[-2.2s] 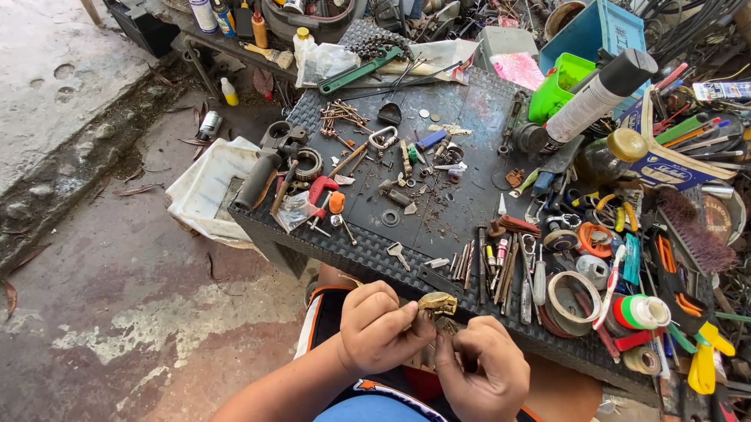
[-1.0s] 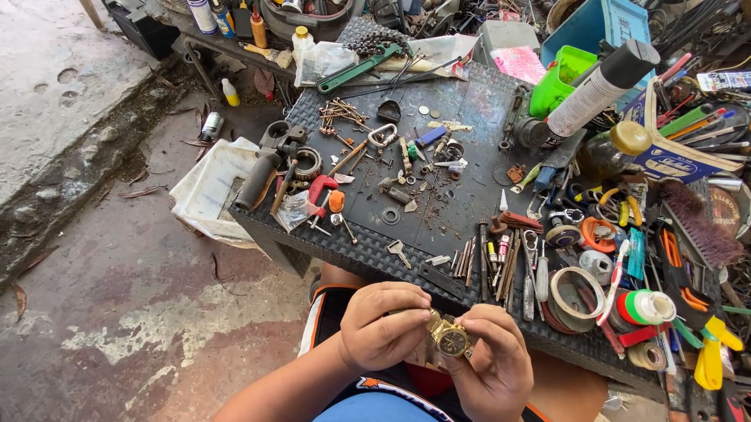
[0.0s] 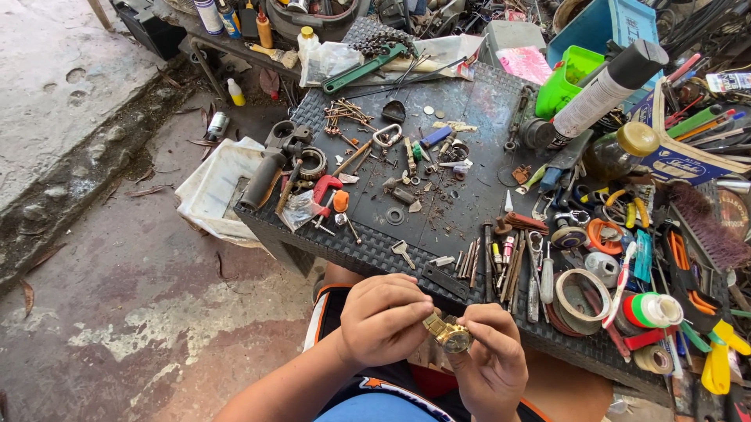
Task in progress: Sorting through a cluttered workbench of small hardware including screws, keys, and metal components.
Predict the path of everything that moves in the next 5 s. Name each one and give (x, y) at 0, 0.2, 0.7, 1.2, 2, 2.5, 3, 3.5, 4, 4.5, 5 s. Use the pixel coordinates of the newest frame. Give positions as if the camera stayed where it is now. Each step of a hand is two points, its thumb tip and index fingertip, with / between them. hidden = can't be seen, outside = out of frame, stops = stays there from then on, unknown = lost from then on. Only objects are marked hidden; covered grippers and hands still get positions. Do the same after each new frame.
gold wristwatch: (452, 336) (452, 323) (333, 236) (292, 159) (287, 176) stops
brass battery switch with green knob: (412, 154) (412, 154) (412, 154) (412, 154) (426, 150) (513, 269) (546, 318) (532, 321) (509, 306) (499, 310) (491, 309)
left hand: (428, 317)/(431, 307) (435, 311)/(439, 295) (337, 244)/(339, 227) (309, 179)/(305, 163) (409, 157)/(407, 156) (485, 278)/(484, 274) (503, 325)/(507, 327) (521, 335)/(526, 303) (487, 313)/(492, 304) (484, 318)/(486, 306) (478, 317)/(481, 306)
right hand: (450, 345)/(471, 327) (441, 335)/(471, 317) (429, 314)/(442, 289) (480, 284)/(485, 277) (486, 283)/(492, 277) (500, 304)/(502, 275) (535, 335)/(526, 305) (522, 341)/(512, 308) (485, 349)/(503, 326) (487, 337)/(508, 312) (484, 333)/(492, 309)

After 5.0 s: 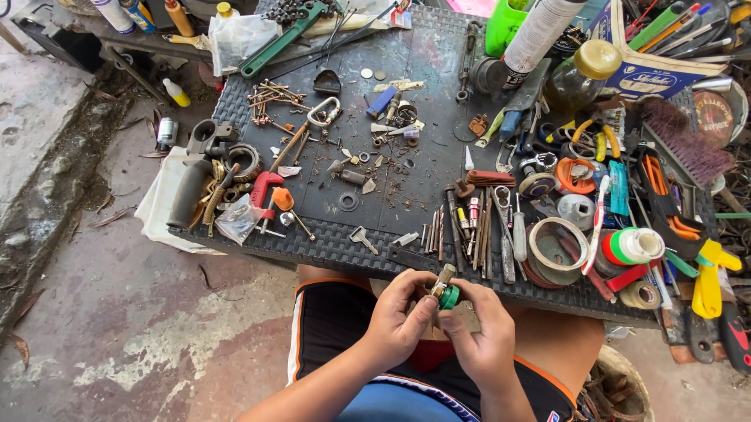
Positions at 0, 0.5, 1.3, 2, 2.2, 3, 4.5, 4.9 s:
brass battery switch with green knob: (445, 290) (438, 302) (405, 302) (337, 290) (331, 289) (330, 279) (238, 194) (238, 194)
left hand: (434, 299)/(439, 284) (422, 307)/(443, 292) (383, 311)/(401, 284) (321, 298)/(332, 277) (311, 300)/(328, 276) (309, 292)/(319, 269) (337, 185)/(338, 153) (337, 171)/(335, 156)
right hand: (445, 313)/(453, 283) (441, 321)/(438, 314) (412, 319)/(411, 291) (338, 315)/(352, 274) (337, 296)/(358, 306) (330, 295)/(332, 272) (442, 247)/(447, 238) (444, 247)/(448, 240)

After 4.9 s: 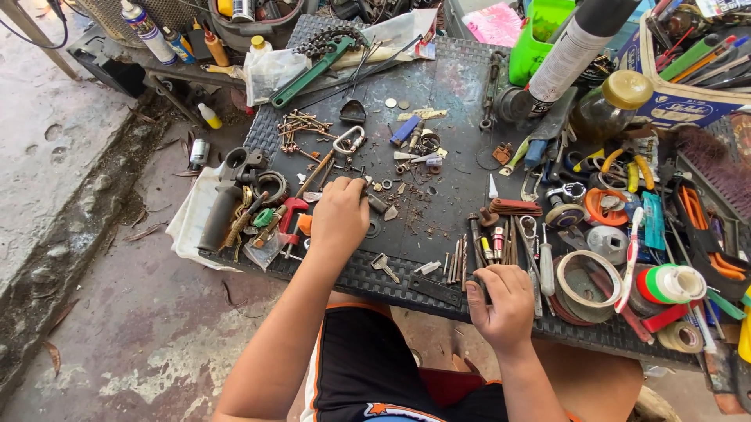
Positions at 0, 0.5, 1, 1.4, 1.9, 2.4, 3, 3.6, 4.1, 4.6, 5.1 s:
left hand: (364, 200)/(362, 185) (452, 268)/(466, 263) (496, 254)/(512, 262) (444, 265)/(463, 256) (394, 266)/(392, 255) (394, 263)/(385, 260) (392, 259)/(389, 242) (389, 258)/(393, 246) (396, 256)/(390, 249) (401, 250)/(388, 245) (402, 251)/(389, 245)
right hand: (472, 283)/(476, 274) (539, 304)/(545, 297) (533, 302)/(543, 294) (530, 304)/(534, 292) (465, 252)/(467, 250) (415, 168)/(420, 168) (425, 208)/(428, 204) (400, 252)/(400, 248) (472, 228)/(477, 224) (514, 172)/(516, 176) (534, 174)/(526, 177)

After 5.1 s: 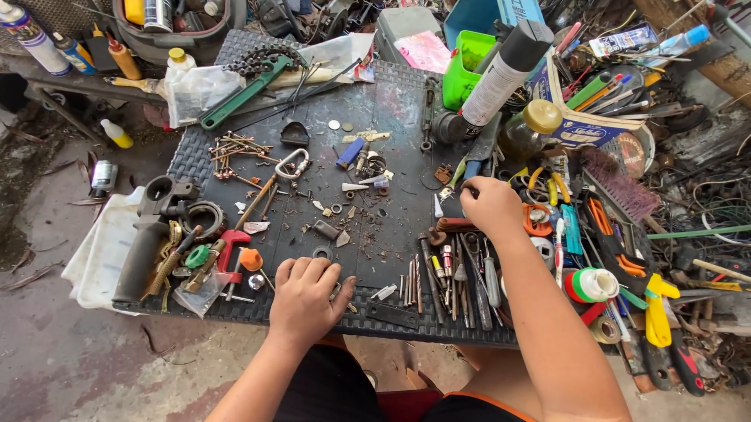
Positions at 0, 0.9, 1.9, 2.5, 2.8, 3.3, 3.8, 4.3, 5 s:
white plastic cone nozzle: (438, 207) (438, 207) (419, 269) (570, 395) outside outside hidden hidden hidden
left hand: (352, 278)/(338, 273) (352, 281)/(340, 268) (354, 281)/(339, 269) (339, 275)/(332, 270) (321, 267)/(316, 266) (317, 267)/(315, 263) (345, 281)/(338, 275) (338, 279)/(330, 273) (337, 279)/(327, 275)
right hand: (469, 192)/(462, 195) (453, 195)/(439, 184) (419, 272)/(419, 261) (591, 407)/(580, 391) outside outside (551, 386)/(549, 373) (362, 202)/(358, 185) (370, 183)/(363, 167)

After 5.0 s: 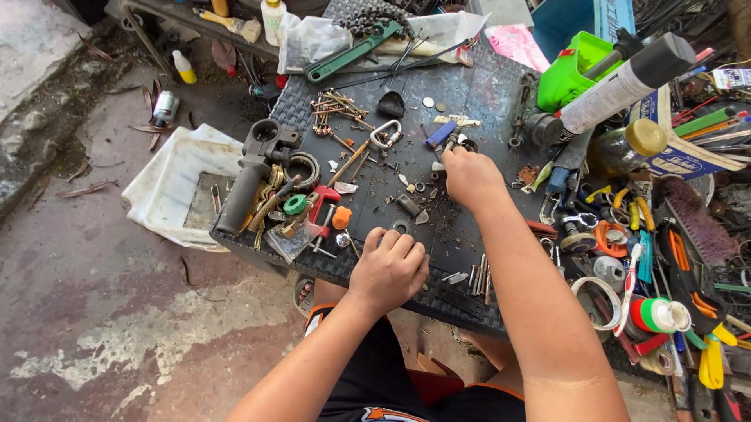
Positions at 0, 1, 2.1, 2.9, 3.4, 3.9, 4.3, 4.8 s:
off-white plastic cone nozzle: (439, 166) (593, 347) hidden hidden hidden hidden hidden hidden
clear plastic pen cap: (474, 181) (474, 181) (474, 181) (461, 205) (563, 366) (660, 408) (670, 401) (652, 388)
blue and white marker pen: (694, 362) (694, 362) (694, 362) (694, 362) (694, 362) (694, 362) (694, 362) (699, 402)
left hand: (426, 258)/(416, 252) (432, 265)/(430, 256) (441, 264)/(435, 259) (426, 262)/(429, 245) (559, 372)/(562, 360) (645, 410)/(651, 400) (657, 406)/(660, 393) (644, 395)/(646, 377)
right hand: (458, 171)/(452, 153) (599, 334)/(618, 339) outside/(679, 417) (456, 211)/(466, 197) (538, 363)/(548, 358) (724, 415)/(731, 410) (688, 386)/(698, 379) outside

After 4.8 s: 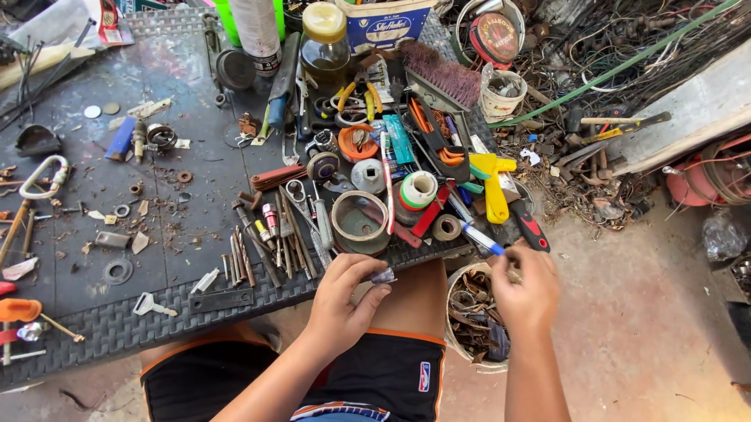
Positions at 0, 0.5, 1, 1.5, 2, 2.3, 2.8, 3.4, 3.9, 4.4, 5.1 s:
clear plastic pen cap: (383, 277) (411, 299) (413, 309) (424, 323) (485, 220) (459, 196) (460, 195) (456, 203) stops
blue and white marker pen: (483, 241) (479, 322) (468, 318) (465, 326) (507, 244) (478, 218) (473, 214) (466, 222) stops
left hand: (386, 285)/(385, 266) (408, 305)/(421, 287) (400, 312)/(415, 292) (410, 329)/(423, 314) (321, 276)/(301, 241) (251, 280)/(234, 259) (200, 273)/(187, 254) (183, 302)/(181, 288) (196, 289)/(185, 281) (189, 297)/(186, 279) (195, 295)/(195, 285)
right hand: (502, 262)/(503, 255) (528, 344)/(534, 335) (502, 340)/(507, 321) (504, 339)/(502, 320) (525, 269)/(534, 267) (492, 242)/(498, 241) (481, 233)/(487, 233) (290, 285)/(291, 276) (219, 279)/(216, 272) (199, 289)/(195, 279) (205, 292)/(201, 279)

